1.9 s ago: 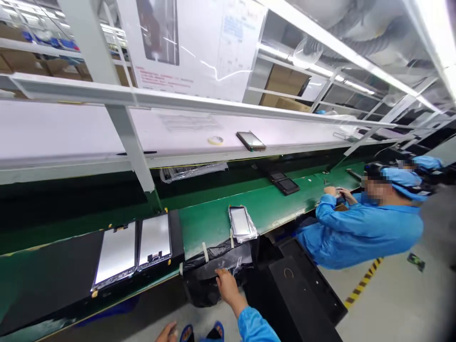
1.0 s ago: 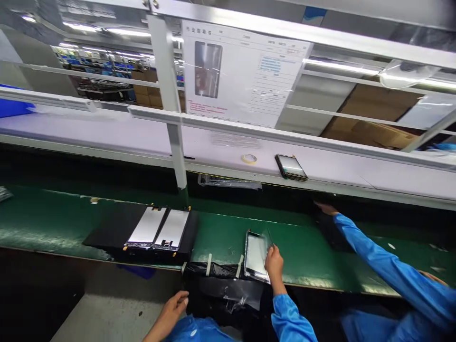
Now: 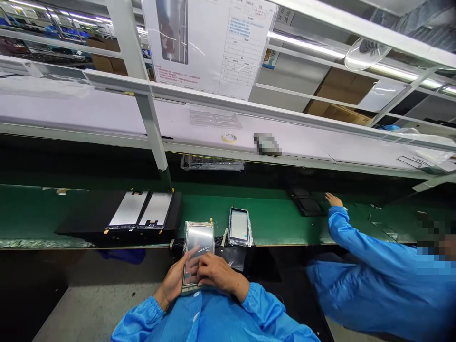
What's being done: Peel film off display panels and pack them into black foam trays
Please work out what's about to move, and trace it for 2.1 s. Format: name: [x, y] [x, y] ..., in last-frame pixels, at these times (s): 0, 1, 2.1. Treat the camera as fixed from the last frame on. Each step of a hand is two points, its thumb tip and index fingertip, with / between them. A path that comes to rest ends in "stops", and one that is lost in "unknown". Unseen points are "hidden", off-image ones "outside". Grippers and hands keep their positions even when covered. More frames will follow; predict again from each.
clear glass panel with gold tab: [199, 253] [203, 251] [198, 265]
left hand: [191, 251]/[199, 247] [194, 249]/[206, 255] [195, 280]/[199, 261]
right hand: [196, 288]/[197, 278] [197, 284]/[199, 282] [196, 269]/[198, 274]

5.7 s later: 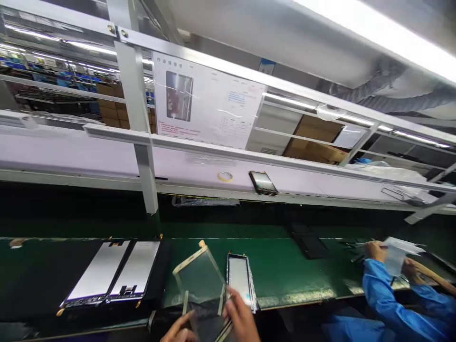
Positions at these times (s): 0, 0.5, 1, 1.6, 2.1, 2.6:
clear glass panel with gold tab: [203, 290] [269, 178] [261, 181] stops
right hand: [229, 297]/[224, 285] [276, 180]/[275, 181] [275, 185]/[276, 184] [242, 299]/[232, 284] [232, 305]/[229, 283] [229, 301]/[228, 286]

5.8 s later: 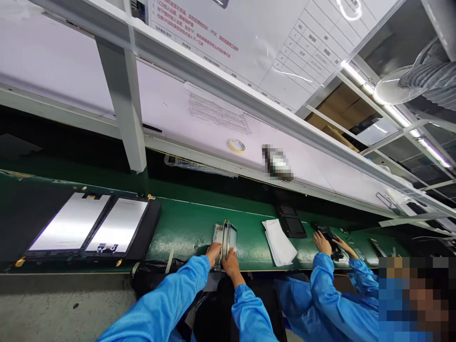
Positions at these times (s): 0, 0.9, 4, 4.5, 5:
black-framed display panel: [227, 240] [236, 252] hidden hidden hidden
glossy gray plastic sheet: [17, 147] [17, 147] [83, 153] [24, 143] outside
left hand: [224, 241]/[224, 243] [227, 251]/[225, 249] unknown
right hand: [225, 260]/[230, 248] [243, 262]/[236, 258] [54, 147]/[55, 140] unknown

